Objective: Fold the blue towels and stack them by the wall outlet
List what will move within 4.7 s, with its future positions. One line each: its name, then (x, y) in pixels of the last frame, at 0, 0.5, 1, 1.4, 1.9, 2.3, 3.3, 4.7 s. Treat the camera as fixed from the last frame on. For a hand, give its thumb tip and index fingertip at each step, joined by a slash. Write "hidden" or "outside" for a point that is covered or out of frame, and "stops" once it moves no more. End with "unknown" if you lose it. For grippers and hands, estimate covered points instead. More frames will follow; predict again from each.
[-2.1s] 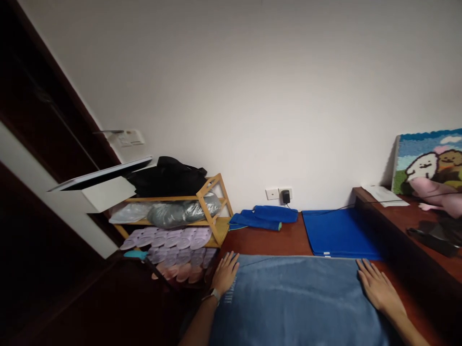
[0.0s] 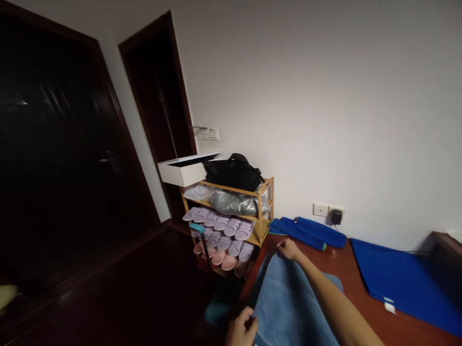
grey-blue towel: (292, 308) (288, 300) (284, 294) (290, 284) outside (366, 335) (316, 322) (322, 312)
right hand: (280, 249)/(278, 249) (266, 259)/(262, 259) (280, 245)/(278, 245) (353, 252)/(344, 245) (441, 289)/(414, 271) outside (330, 289)/(324, 281) (369, 309)/(368, 293)

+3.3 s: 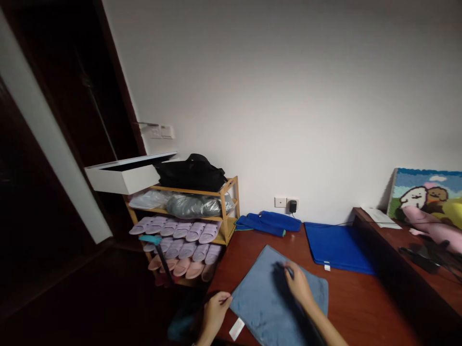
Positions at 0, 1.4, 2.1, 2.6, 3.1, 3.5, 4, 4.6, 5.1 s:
left hand: (236, 294)/(233, 298) (318, 286)/(318, 273) (270, 266)/(268, 255) (267, 263)/(262, 250) (279, 258)/(278, 246) (290, 269)/(287, 256) (261, 264)/(257, 254) (284, 289)/(283, 275) (290, 306)/(291, 289)
right hand: (284, 269)/(281, 264) (314, 277)/(315, 264) (312, 274)/(315, 263) (309, 272)/(313, 262) (306, 269)/(310, 259) (306, 270)/(311, 260) (303, 270)/(309, 260) (307, 271)/(310, 260) (311, 306)/(315, 291)

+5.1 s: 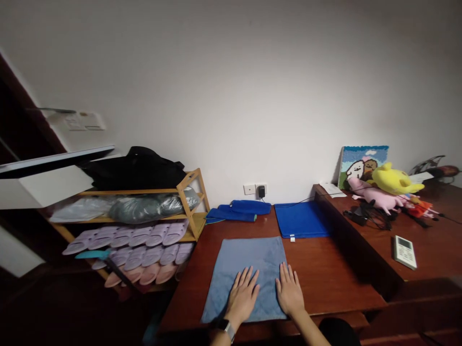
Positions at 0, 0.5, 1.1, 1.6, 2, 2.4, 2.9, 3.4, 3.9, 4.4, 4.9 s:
left hand: (259, 284)/(260, 269) (259, 286)/(261, 271) (219, 295)/(219, 278) (278, 288)/(279, 272) (230, 290)/(229, 274) (222, 291)/(222, 274) (218, 296)/(217, 277) (199, 304)/(205, 285) (276, 270)/(274, 256) (225, 270)/(221, 258) (225, 271)/(221, 258)
right hand: (277, 279)/(281, 264) (277, 280)/(280, 265) (277, 290)/(282, 274) (276, 297)/(280, 280) (276, 297)/(280, 278) (275, 297)/(281, 279) (274, 272)/(279, 259) (274, 274)/(279, 260) (274, 273)/(278, 260) (274, 272)/(278, 260) (271, 246)/(274, 237)

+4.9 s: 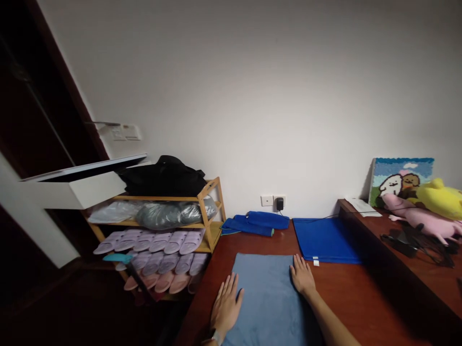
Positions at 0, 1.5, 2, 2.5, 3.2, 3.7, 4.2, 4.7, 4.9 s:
left hand: (242, 290)/(238, 274) (238, 258)/(237, 249) (291, 268)/(292, 256) (246, 259)/(242, 250) (287, 276)/(287, 261) (255, 291)/(253, 273) (255, 291)/(252, 273) (257, 287)/(253, 270) (283, 293)/(280, 273)
right hand: (292, 266)/(296, 255) (292, 266)/(296, 256) (293, 269)/(295, 256) (292, 266)/(296, 255) (292, 267)/(296, 255) (292, 266)/(297, 255) (296, 293)/(299, 278) stops

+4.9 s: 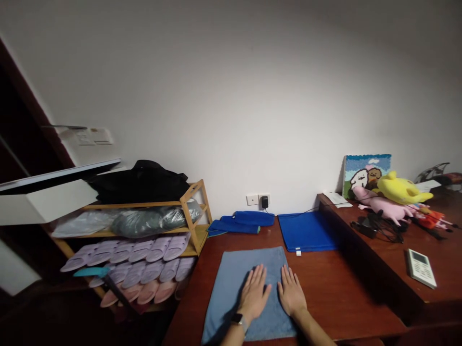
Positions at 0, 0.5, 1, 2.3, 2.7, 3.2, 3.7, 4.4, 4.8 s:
left hand: (268, 287)/(265, 269) (231, 308)/(230, 290) (227, 316)/(224, 295) (219, 328)/(217, 305) (217, 328)/(218, 304) (275, 279)/(272, 266) (233, 282)/(229, 269) (233, 282)/(230, 269) (234, 276)/(235, 263)
right hand: (279, 284)/(282, 269) (279, 284)/(282, 270) (283, 307)/(286, 289) (283, 312)/(287, 294) (281, 278)/(283, 266) (281, 280)/(283, 267) (280, 280)/(283, 267) (274, 260)/(278, 250) (275, 258)/(278, 249)

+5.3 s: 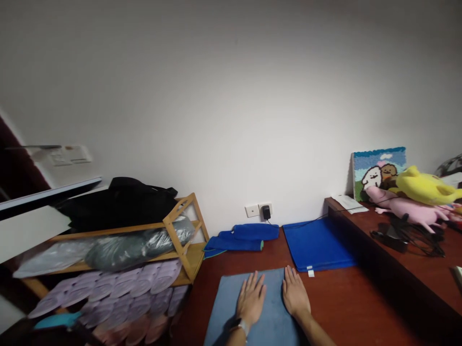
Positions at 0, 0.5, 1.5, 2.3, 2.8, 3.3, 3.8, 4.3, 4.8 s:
left hand: (264, 288)/(263, 275) (231, 291)/(227, 278) (250, 332)/(248, 308) outside/(240, 324) outside outside outside outside outside
right hand: (284, 282)/(286, 269) (285, 283)/(288, 269) (285, 284)/(287, 270) outside/(291, 326) outside/(299, 341) outside/(300, 345) outside outside outside

